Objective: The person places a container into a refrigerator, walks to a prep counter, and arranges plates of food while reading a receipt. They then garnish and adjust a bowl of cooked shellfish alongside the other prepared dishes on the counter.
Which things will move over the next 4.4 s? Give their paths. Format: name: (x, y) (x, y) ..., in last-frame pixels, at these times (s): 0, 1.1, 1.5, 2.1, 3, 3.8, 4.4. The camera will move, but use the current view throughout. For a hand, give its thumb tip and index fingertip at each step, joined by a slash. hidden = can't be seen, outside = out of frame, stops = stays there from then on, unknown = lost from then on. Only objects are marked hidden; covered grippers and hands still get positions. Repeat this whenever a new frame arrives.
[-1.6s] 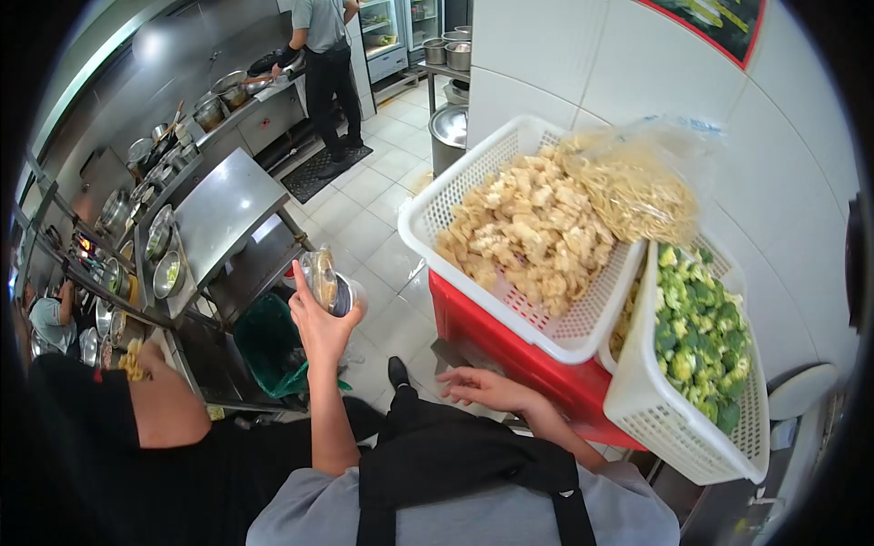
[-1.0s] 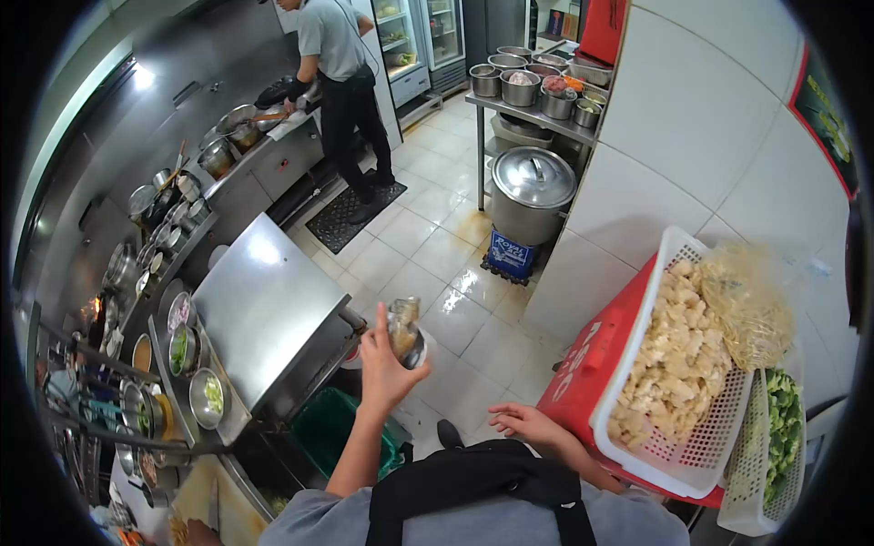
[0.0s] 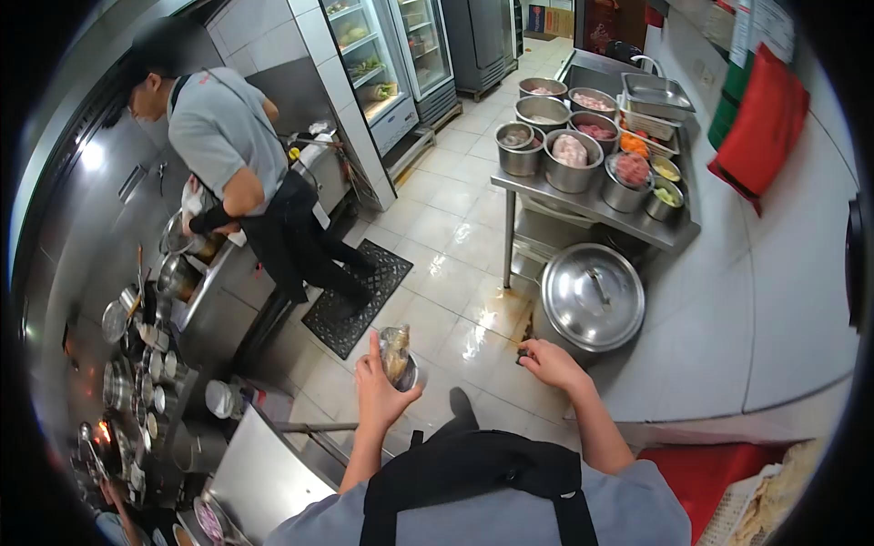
white tub with plastic-wrapped food: (399, 360) (375, 124) (386, 85) (371, 76) (376, 69) (374, 75) (372, 75)
glass refrigerator door: (363, 57) (363, 57) (363, 57) (363, 57) (342, 45) stops
left hand: (418, 388)/(369, 337) (382, 130)/(362, 106) (391, 89)/(374, 72) (378, 76)/(358, 68) (385, 64)/(362, 64) stops
right hand: (523, 362)/(523, 349) (403, 123)/(404, 122) (425, 103)/(428, 105) (362, 52)/(359, 52) (319, 62)/(318, 60) (317, 64)/(313, 65) (315, 65)/(313, 66)

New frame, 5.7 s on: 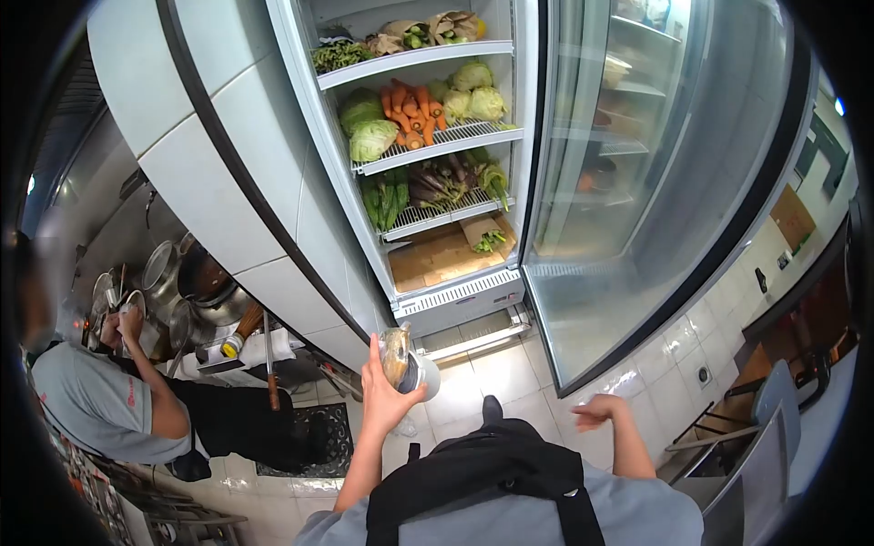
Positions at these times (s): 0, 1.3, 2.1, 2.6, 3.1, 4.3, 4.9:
white tub with plastic-wrapped food: (410, 366) (488, 110) (482, 116) (482, 116) hidden hidden hidden
glass refrigerator door: (649, 184) (639, 119) (645, 154) (598, 154) (453, 218) hidden hidden
left hand: (421, 389)/(369, 338) (495, 119)/(494, 86) (466, 400)/(459, 386) (431, 458)/(419, 453) (463, 515)/(451, 519) outside outside
right hand: (573, 415)/(581, 419) (651, 329)/(657, 319) (619, 362)/(626, 342) (530, 389)/(534, 377) (462, 381)/(461, 372) (306, 478)/(305, 478) (242, 537)/(243, 532)

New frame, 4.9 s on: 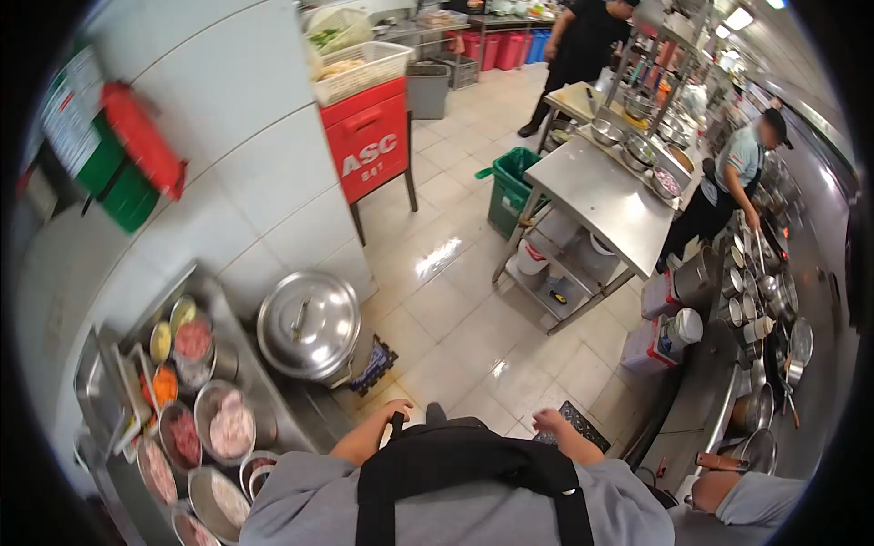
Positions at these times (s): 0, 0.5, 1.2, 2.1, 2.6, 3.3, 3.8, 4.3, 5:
left hand: (404, 421)/(410, 406) (404, 294)/(407, 289) (432, 152)/(433, 152) (422, 113)/(423, 115) (453, 72)/(453, 74) (468, 61)/(467, 64) (480, 54)/(480, 56) (506, 49)/(505, 51) (527, 47)/(526, 49)
right hand: (530, 416)/(533, 423) (547, 345)/(551, 349) (468, 183)/(473, 195) (491, 104)/(491, 109) (517, 107)/(517, 108) (529, 75)/(529, 77) (547, 67)/(547, 68) (555, 60)/(556, 63) (577, 45)/(576, 47)

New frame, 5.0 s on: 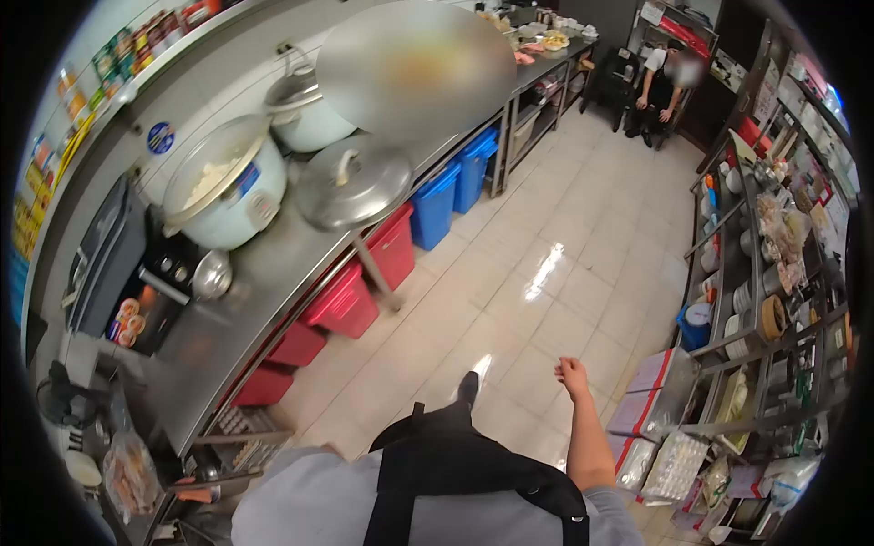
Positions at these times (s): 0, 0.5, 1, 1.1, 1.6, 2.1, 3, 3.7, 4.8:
crumpled pink cloth: (524, 57) (524, 57) (524, 57) (524, 57) (524, 57) (520, 57) (587, 71) (554, 51) (557, 42)
left hand: (340, 449)/(340, 445) (495, 244)/(495, 238) (479, 277)/(474, 279) (486, 264)/(480, 268) (576, 102)/(575, 104) (521, 51)/(512, 47) (585, 67)/(585, 66) (559, 52)/(554, 50) (605, 92)/(604, 93)
right hand: (563, 357)/(559, 360) (595, 383)/(594, 393) (625, 194)/(623, 198) (621, 163)/(618, 166) (639, 208)/(641, 213) (617, 101)/(616, 105) (617, 93)/(617, 96) (595, 66)/(595, 70) (526, 45)/(519, 40)

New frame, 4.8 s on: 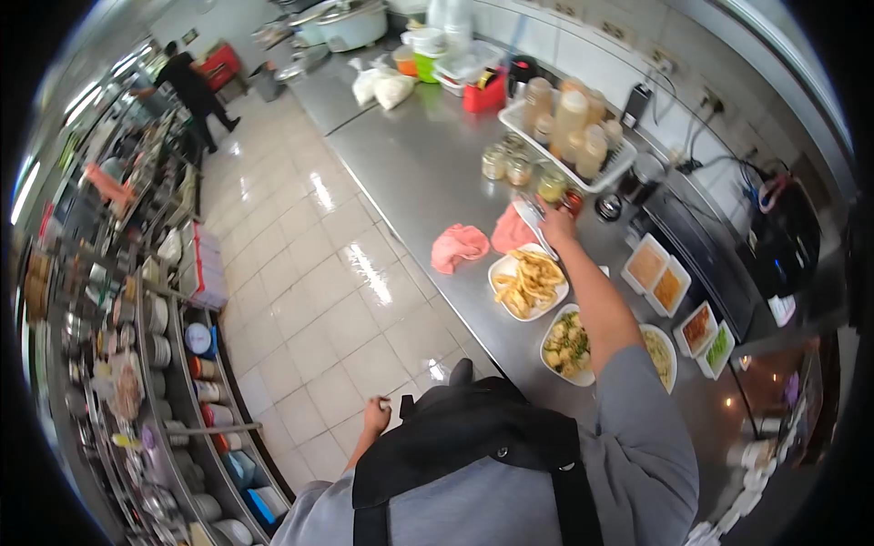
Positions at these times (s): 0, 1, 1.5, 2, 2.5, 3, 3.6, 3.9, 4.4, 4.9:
small metal tongs: (534, 209) (582, 282) (556, 263) (463, 254) (470, 249) (575, 271) (568, 278) (572, 280) (567, 291) (538, 312)
left hand: (387, 406)/(386, 399) (427, 358)/(429, 354) (405, 371)/(406, 371) (437, 278)/(439, 261) (439, 274)/(442, 258) (428, 302)/(432, 289) (437, 306)/(445, 300) (438, 317)/(445, 311) (442, 317)/(450, 312) (446, 314)/(456, 304)
right hand: (542, 224)/(539, 194) (590, 296)/(596, 285) (563, 282)/(568, 267) (466, 266)/(466, 249) (475, 263)/(481, 249) (577, 282)/(584, 271) (577, 287)/(581, 281) (579, 289)/(584, 281) (574, 299)/(578, 292) (542, 325)/(549, 309)

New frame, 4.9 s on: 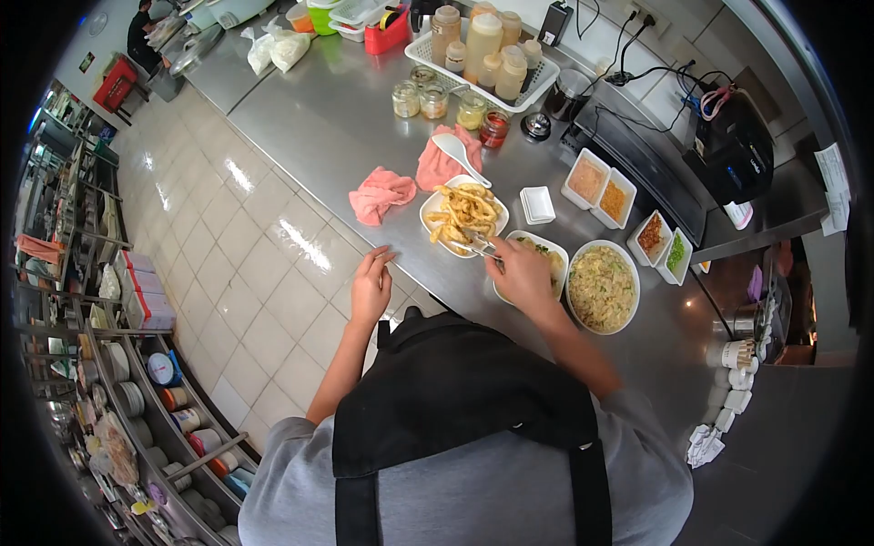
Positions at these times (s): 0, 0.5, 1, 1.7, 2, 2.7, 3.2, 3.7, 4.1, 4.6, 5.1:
small metal tongs: (482, 247) (479, 233) (487, 235) (476, 243) (476, 235) (537, 194) (545, 204) stops
left hand: (384, 269)/(393, 257) (380, 271)/(390, 257) (381, 274)/(391, 261) (382, 272)/(392, 261) (383, 274)/(393, 261) (394, 269)/(405, 258) (436, 280)/(444, 281) (462, 274)/(464, 266) (434, 252)/(423, 223) (421, 211)/(430, 212) (423, 219)/(433, 211)
right hand: (490, 260)/(493, 241) (497, 256)/(498, 234) (503, 257)/(503, 234) (482, 256)/(481, 237) (484, 249)/(485, 231) (543, 213)/(550, 195) (615, 243)/(623, 231) (558, 322)/(553, 316) (550, 304)/(548, 295) stops

